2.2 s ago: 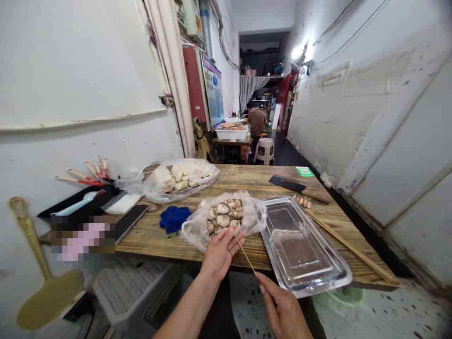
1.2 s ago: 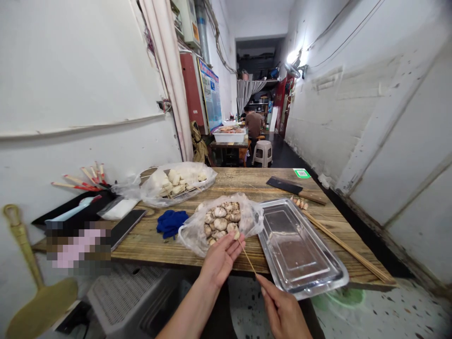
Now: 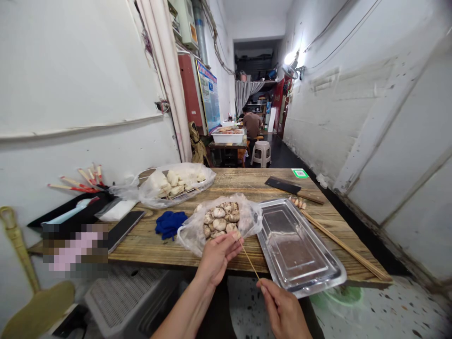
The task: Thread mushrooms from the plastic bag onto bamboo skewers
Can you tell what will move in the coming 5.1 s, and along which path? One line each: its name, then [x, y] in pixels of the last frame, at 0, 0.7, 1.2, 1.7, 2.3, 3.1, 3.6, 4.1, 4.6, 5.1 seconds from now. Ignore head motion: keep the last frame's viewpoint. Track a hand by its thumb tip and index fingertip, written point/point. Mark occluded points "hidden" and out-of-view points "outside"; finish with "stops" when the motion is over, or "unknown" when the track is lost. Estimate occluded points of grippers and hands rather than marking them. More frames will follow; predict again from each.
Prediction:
bamboo skewer: [252, 266] [252, 269] [251, 273] [257, 271] [253, 268] [258, 274] [247, 277] [244, 259] [241, 269] [245, 269]
pale round mushroom: [236, 235] [238, 238] [238, 238] [250, 255] [255, 265] [256, 267] [246, 275] [241, 254] [239, 266] [243, 264]
small brownish mushroom: hidden hidden hidden hidden hidden [223, 236] [227, 236] [228, 229] stops
left hand: [236, 236]/[238, 235] [239, 238]/[239, 236] [239, 238]/[239, 237] [250, 250]/[251, 251] [259, 262]/[260, 260] [221, 238]/[226, 234] [225, 234]/[229, 232] [224, 228]/[224, 224] [222, 230]/[222, 229] [225, 232]/[225, 224]
right hand: [266, 291]/[254, 287] [264, 293]/[254, 290] [259, 289]/[249, 294] [261, 279]/[254, 284] [255, 276]/[252, 289] [260, 274]/[254, 283] [250, 280]/[247, 294] [244, 259]/[239, 267] [243, 271]/[237, 279] [247, 270]/[241, 278]

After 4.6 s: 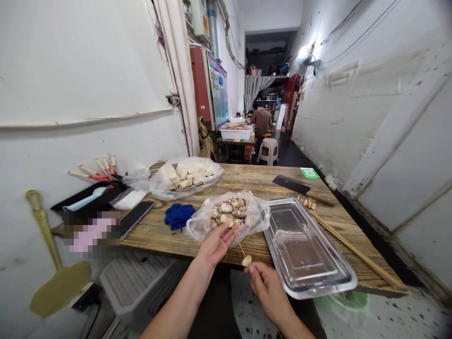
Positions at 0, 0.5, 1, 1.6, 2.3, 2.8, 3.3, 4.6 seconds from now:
bamboo skewer: [248, 264] [253, 264] [251, 255] [249, 240] [272, 257] [270, 257] [264, 252] [257, 267]
pale round mushroom: [246, 261] [250, 259] [247, 247] [246, 234] [269, 249] [268, 250] [262, 245] [255, 261]
small brownish mushroom: [234, 226] [234, 226] [234, 224] [224, 220] hidden hidden hidden hidden
left hand: [230, 225]/[230, 223] [233, 226]/[233, 219] [234, 222]/[234, 212] [229, 215]/[229, 215] [245, 237]/[248, 232] [245, 237]/[246, 234] [247, 232]/[248, 230] [241, 234]/[244, 224]
right hand: [250, 266]/[244, 273] [254, 265]/[247, 272] [251, 252]/[244, 259] [251, 240]/[244, 245] [273, 256]/[265, 260] [271, 255]/[263, 260] [266, 252]/[257, 256] [259, 267]/[253, 277]

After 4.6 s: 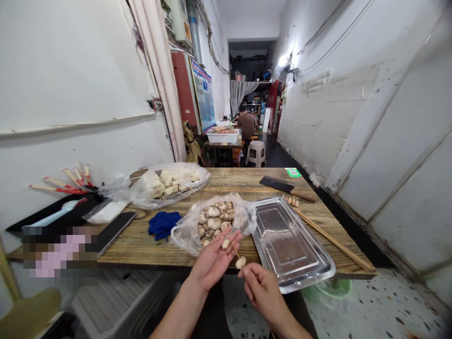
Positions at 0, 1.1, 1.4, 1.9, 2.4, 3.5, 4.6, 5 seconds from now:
bamboo skewer: [243, 268] [243, 268] [242, 270] [243, 264] [244, 265] [243, 277] stops
pale round mushroom: [241, 263] [241, 264] [239, 266] [241, 258] [242, 260] [242, 274] stops
small pale mushroom: [226, 244] [225, 234] [224, 231] [229, 239] [227, 241] [224, 230] [225, 232] [227, 233]
left hand: [227, 238]/[231, 227] [225, 235]/[228, 222] [224, 233]/[223, 218] [230, 237]/[233, 232] [230, 243]/[232, 233] [221, 233]/[222, 228] stops
right hand: [245, 268]/[240, 279] [244, 269]/[240, 280] [243, 272]/[239, 282] [245, 263]/[240, 273] [246, 265]/[241, 275] [246, 282]/[242, 294] [246, 279]/[242, 291] [247, 281]/[244, 294]

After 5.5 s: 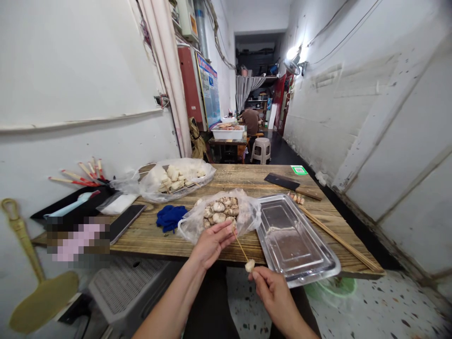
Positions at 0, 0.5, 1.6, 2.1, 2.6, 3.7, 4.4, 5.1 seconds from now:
bamboo skewer: [251, 268] [250, 269] [254, 258] [262, 258] [258, 260] [227, 241] [231, 242] [235, 242]
pale round mushroom: [250, 266] [249, 264] [251, 250] [260, 253] [256, 255] [223, 232] [228, 233] [232, 232]
small pale mushroom: [232, 227] [233, 229] [249, 243] [257, 247] [252, 250] hidden hidden hidden
left hand: [232, 229]/[232, 222] [232, 229]/[233, 223] [251, 240]/[256, 243] [210, 235]/[214, 235] [219, 239]/[216, 243] [224, 232]/[223, 230] [215, 229]/[218, 224] [225, 233]/[223, 230]
right hand: [253, 273]/[250, 285] [252, 274]/[247, 283] [253, 260]/[248, 269] [263, 263]/[257, 264] [259, 265]/[253, 270] [224, 234]/[222, 231] [229, 232]/[229, 235] [234, 233]/[231, 240]

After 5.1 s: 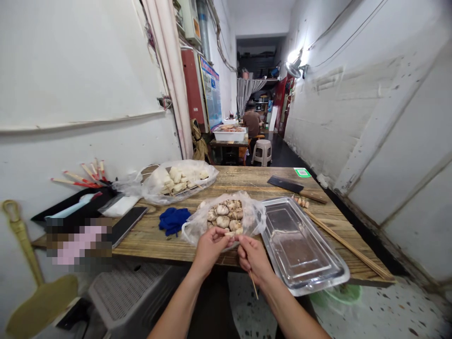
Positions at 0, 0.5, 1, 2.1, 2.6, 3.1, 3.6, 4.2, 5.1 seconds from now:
bamboo skewer: [242, 247] [241, 268] [243, 267] [246, 268] [246, 268] [247, 269] [246, 267] [246, 262] [248, 251]
pale round mushroom: [238, 236] [239, 264] [241, 263] [243, 263] [245, 264] [245, 265] [244, 262] [245, 259] [247, 246]
small pale mushroom: hidden [235, 257] [237, 256] [240, 257] [241, 257] [242, 258] [241, 256] [241, 253] [244, 239]
cream mushroom: [227, 234] [222, 226] [226, 226] [230, 230] [231, 230] [232, 232] [232, 233] [233, 227] [241, 231]
left hand: [231, 237]/[228, 234] [223, 230]/[223, 224] [224, 226]/[226, 224] [226, 228]/[226, 226] [226, 228]/[227, 226] [229, 229]/[229, 229] [230, 228]/[231, 228] [230, 224]/[232, 219] [243, 221]/[244, 221]
right hand: [241, 237]/[236, 244] [244, 269]/[233, 275] [246, 268]/[235, 273] [248, 269]/[238, 275] [248, 270]/[239, 275] [249, 271]/[240, 277] [247, 270]/[238, 276] [247, 267]/[238, 273] [248, 254]/[239, 262]

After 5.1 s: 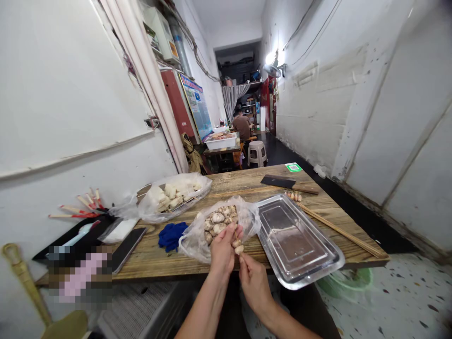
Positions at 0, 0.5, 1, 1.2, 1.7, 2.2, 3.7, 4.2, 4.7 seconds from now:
bamboo skewer: [241, 255] [243, 256] [242, 255] [240, 255] [244, 258] [261, 267] [253, 270] [241, 266] [240, 267]
pale round mushroom: [239, 250] [241, 251] [240, 249] [239, 250] [243, 253] [259, 262] [252, 267] [239, 262] [238, 264]
small pale mushroom: [237, 244] [239, 244] hidden hidden hidden [256, 255] [248, 260] [235, 257] [234, 259]
cream mushroom: [234, 236] [236, 236] hidden hidden hidden [252, 246] [245, 251] [232, 249] [231, 251]
left hand: [234, 226]/[235, 226] [236, 227]/[237, 226] [236, 231]/[240, 232] [233, 233]/[238, 233] [240, 234]/[245, 235] [214, 238]/[217, 233] [223, 233]/[226, 230] [221, 230]/[222, 228] [221, 231]/[221, 229]
right hand: [241, 257]/[234, 267] [244, 258]/[237, 269] [238, 259]/[234, 263] [237, 259]/[236, 260] [240, 260]/[237, 263] [262, 274]/[256, 274] [254, 276]/[248, 285] [243, 269]/[237, 279] [242, 270]/[236, 281]

